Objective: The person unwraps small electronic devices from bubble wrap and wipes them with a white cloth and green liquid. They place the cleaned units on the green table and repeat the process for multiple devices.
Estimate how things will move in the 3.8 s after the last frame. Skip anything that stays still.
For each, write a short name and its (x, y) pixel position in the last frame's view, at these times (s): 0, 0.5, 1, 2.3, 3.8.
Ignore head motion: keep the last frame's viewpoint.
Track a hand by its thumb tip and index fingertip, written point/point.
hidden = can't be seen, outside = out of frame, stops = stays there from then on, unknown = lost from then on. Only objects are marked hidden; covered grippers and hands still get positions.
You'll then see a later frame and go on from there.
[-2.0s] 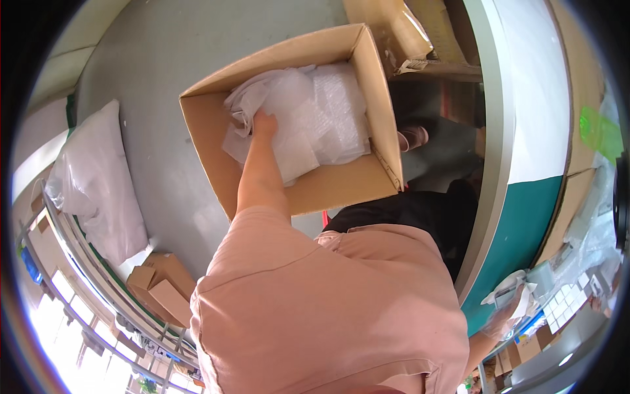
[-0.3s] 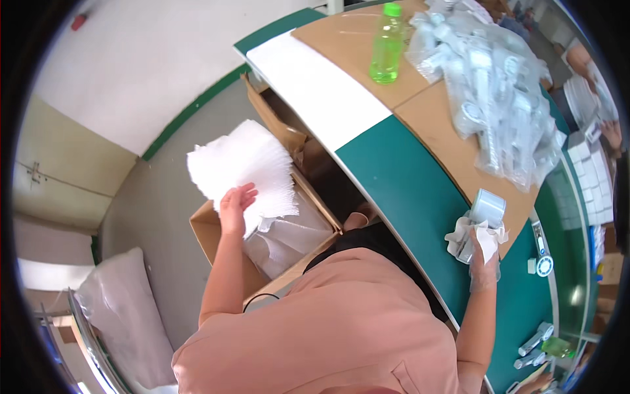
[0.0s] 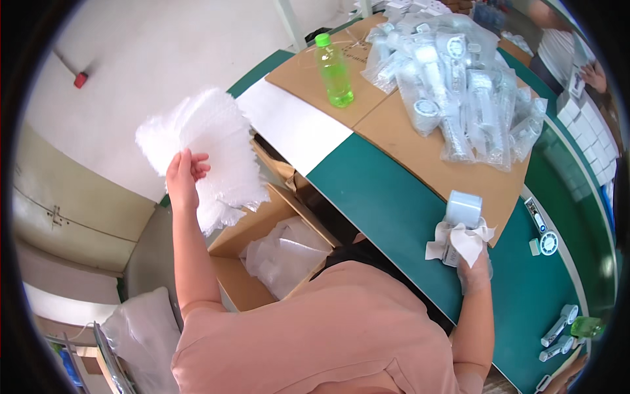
stack of bubble wrap bags: (205, 158) (281, 56) (325, 54) (330, 67) (330, 67)
green plastic bottle: (335, 73) (335, 73) (335, 73) (294, 100) (322, 107)
light blue handheld fan: (462, 217) (460, 222) (450, 209) (476, 237) (480, 237)
white wiping cloth: (461, 242) (461, 247) (454, 237) (475, 262) (478, 259)
left hand: (187, 150)/(197, 155) (264, 33)/(263, 40) (294, 59)/(293, 47) (311, 133)/(297, 117) (328, 51)/(327, 52)
right hand: (454, 231)/(462, 220) (454, 230)/(456, 221) (442, 222)/(441, 226) (466, 246)/(463, 241) (476, 247)/(471, 233)

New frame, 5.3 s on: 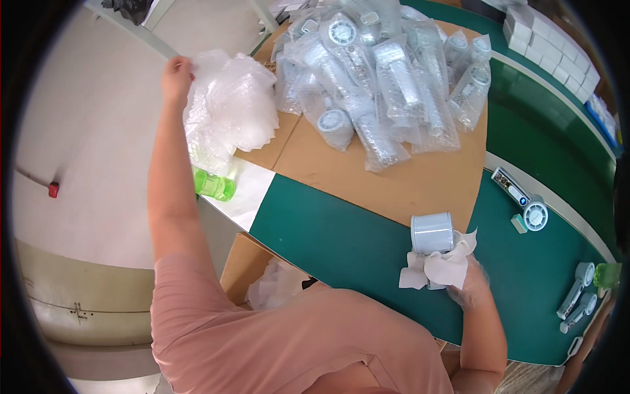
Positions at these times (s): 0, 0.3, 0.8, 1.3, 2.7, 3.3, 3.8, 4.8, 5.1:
single bubble wrap bag: (212, 84) (207, 60) (362, 161) (445, 182) (407, 179) (415, 148) (433, 150) (414, 139) (415, 143)
light blue handheld fan: (433, 239) (433, 240) (452, 229) (506, 231) (465, 226) (497, 235) (465, 212) (453, 216) (433, 212)
white wiping cloth: (441, 266) (441, 266) (453, 262) (494, 265) (474, 259) (489, 264) (476, 253) (463, 266) (450, 251)
left hand: (188, 61)/(190, 61) (175, 43)/(176, 40) (330, 225)/(332, 210) (411, 224)/(416, 203) (385, 184)/(386, 177) (405, 177)/(404, 171) (423, 206)/(427, 189) (426, 181)/(428, 180) (422, 181)/(422, 183)
right hand: (425, 256)/(427, 236) (423, 257)/(426, 235) (434, 253)/(436, 231) (492, 237)/(496, 225) (458, 252)/(470, 233) (484, 243)/(489, 227) (462, 246)/(477, 225) (448, 256)/(461, 229) (435, 247)/(440, 232)

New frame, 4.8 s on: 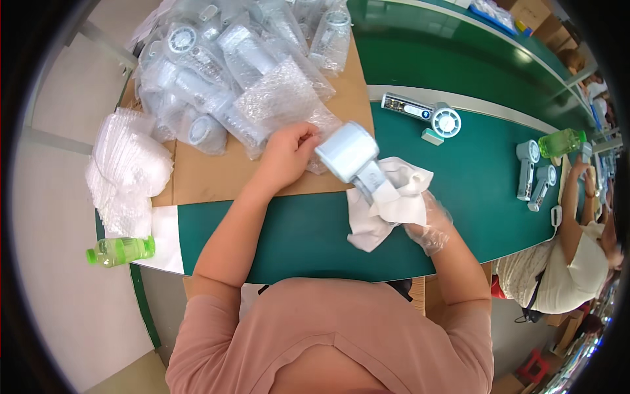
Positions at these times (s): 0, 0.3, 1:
single bubble wrap bag: (285, 106) (288, 110) (336, 75)
light blue handheld fan: (354, 161) (336, 166) (350, 151)
white wiping cloth: (391, 202) (372, 194) (375, 194)
left hand: (315, 140)/(317, 139) (311, 143)/(313, 144) (332, 151)/(327, 129)
right hand: (368, 201)/(370, 169) (354, 198)/(353, 180) (375, 167)/(363, 165)

